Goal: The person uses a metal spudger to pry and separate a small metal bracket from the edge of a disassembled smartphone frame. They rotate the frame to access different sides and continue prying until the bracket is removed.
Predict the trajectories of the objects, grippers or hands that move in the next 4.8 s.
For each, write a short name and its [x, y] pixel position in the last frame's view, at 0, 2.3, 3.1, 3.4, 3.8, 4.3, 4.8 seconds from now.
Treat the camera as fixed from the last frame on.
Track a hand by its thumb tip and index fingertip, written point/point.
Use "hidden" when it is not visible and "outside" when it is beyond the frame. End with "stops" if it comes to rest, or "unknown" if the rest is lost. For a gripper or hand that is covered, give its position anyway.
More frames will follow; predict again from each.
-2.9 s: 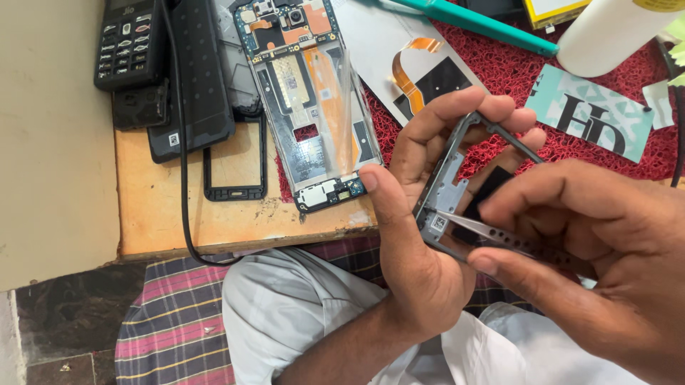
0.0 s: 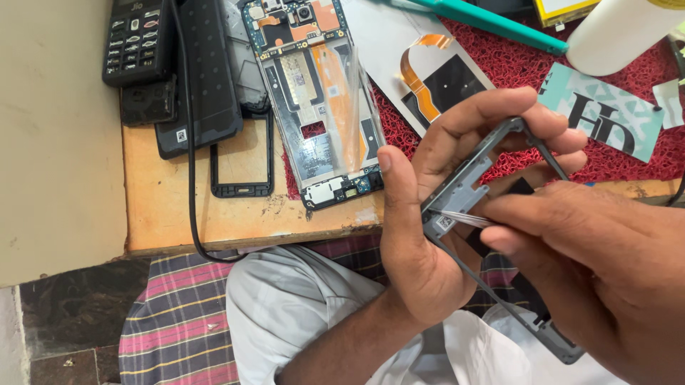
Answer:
metal tweezers: [514, 228] [510, 243] [509, 243] [510, 236] [513, 232] [513, 234] [515, 241]
right hand: [499, 242]/[493, 202] [488, 253]/[491, 216] [480, 249]/[483, 208] [498, 255]/[481, 215] [505, 250]/[490, 220] [503, 255]/[481, 219] [482, 244]/[489, 209]

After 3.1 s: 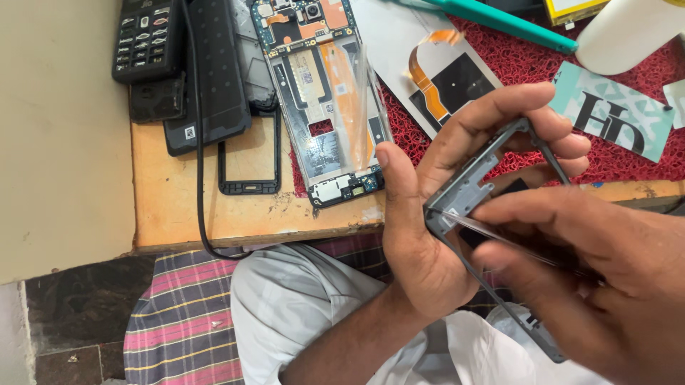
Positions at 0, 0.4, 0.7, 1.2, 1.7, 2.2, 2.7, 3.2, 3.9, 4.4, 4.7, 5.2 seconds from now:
metal tweezers: [516, 243] [516, 236] [519, 231] [520, 234] [521, 241] [516, 247] [519, 248] [523, 247] [530, 227] [546, 218] [543, 228] [559, 217]
right hand: [486, 249]/[489, 207] [503, 255]/[487, 215] [511, 250]/[496, 220] [509, 255]/[486, 219] [488, 244]/[495, 208] [502, 256]/[490, 238] [508, 249]/[488, 242] [509, 252]/[479, 237] [506, 233]/[496, 217] [517, 219]/[514, 207] [519, 235]/[512, 205] [530, 228]/[531, 206]

